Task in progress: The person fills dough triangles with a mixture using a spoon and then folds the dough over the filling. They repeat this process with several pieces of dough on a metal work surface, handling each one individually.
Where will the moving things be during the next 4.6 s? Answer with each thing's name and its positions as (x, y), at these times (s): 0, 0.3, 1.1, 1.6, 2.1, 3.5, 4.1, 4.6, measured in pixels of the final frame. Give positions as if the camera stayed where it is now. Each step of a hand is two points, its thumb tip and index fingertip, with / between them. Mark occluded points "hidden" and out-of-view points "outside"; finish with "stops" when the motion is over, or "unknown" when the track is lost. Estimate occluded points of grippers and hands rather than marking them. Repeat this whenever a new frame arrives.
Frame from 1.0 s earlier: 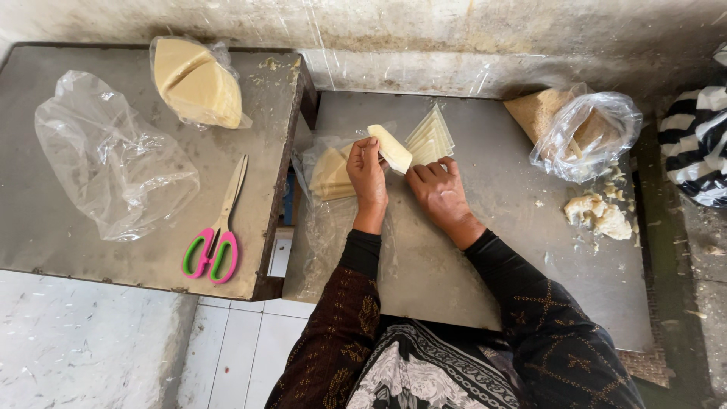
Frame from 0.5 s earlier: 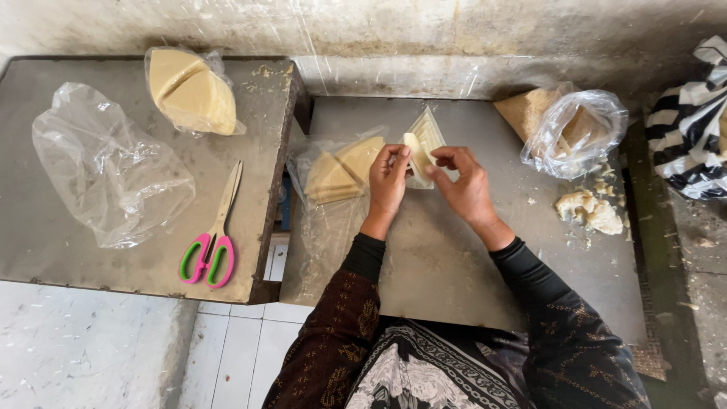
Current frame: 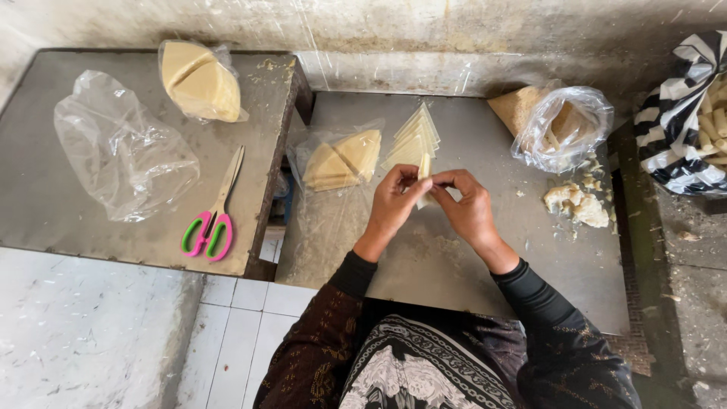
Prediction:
small stack of dough triangles: (424, 174) (416, 200) (372, 210) (370, 212) (371, 212) (408, 219) (404, 223) (398, 228)
thin dough triangle: hidden (427, 204) (416, 145) (399, 152) (404, 161) stops
left hand: (424, 180)/(421, 175) (418, 197)/(416, 194) (362, 205)/(362, 202) (360, 207)/(361, 204) (360, 206)/(362, 203) (408, 217)/(407, 217) (406, 223)/(402, 220) (406, 227)/(397, 224)
right hand: (430, 188)/(433, 179) (434, 201)/(433, 196) (431, 144)/(431, 140) (403, 173)/(396, 163) (404, 177)/(397, 168) (414, 238)/(413, 214) (412, 238)/(409, 226) (417, 234)/(410, 229)

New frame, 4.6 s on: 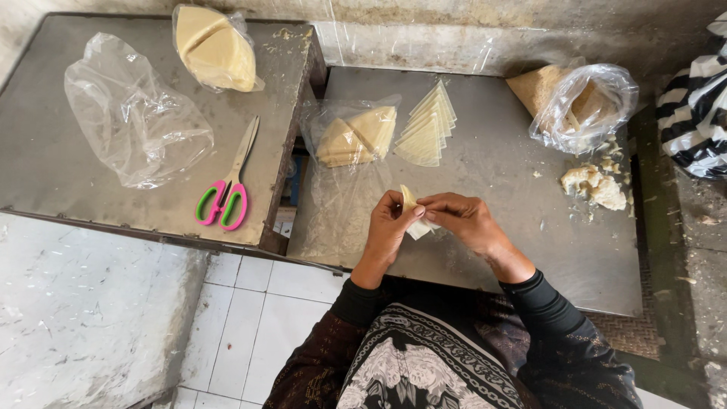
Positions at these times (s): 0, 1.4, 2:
small stack of dough triangles: (411, 209) (382, 189) (385, 187)
thin dough triangle: (423, 224) (408, 140) (407, 147)
left hand: (419, 208)/(410, 205) (378, 183)/(373, 180) (382, 181)/(378, 181)
right hand: (431, 215)/(423, 210) (413, 163)/(407, 152) (411, 160)/(412, 148)

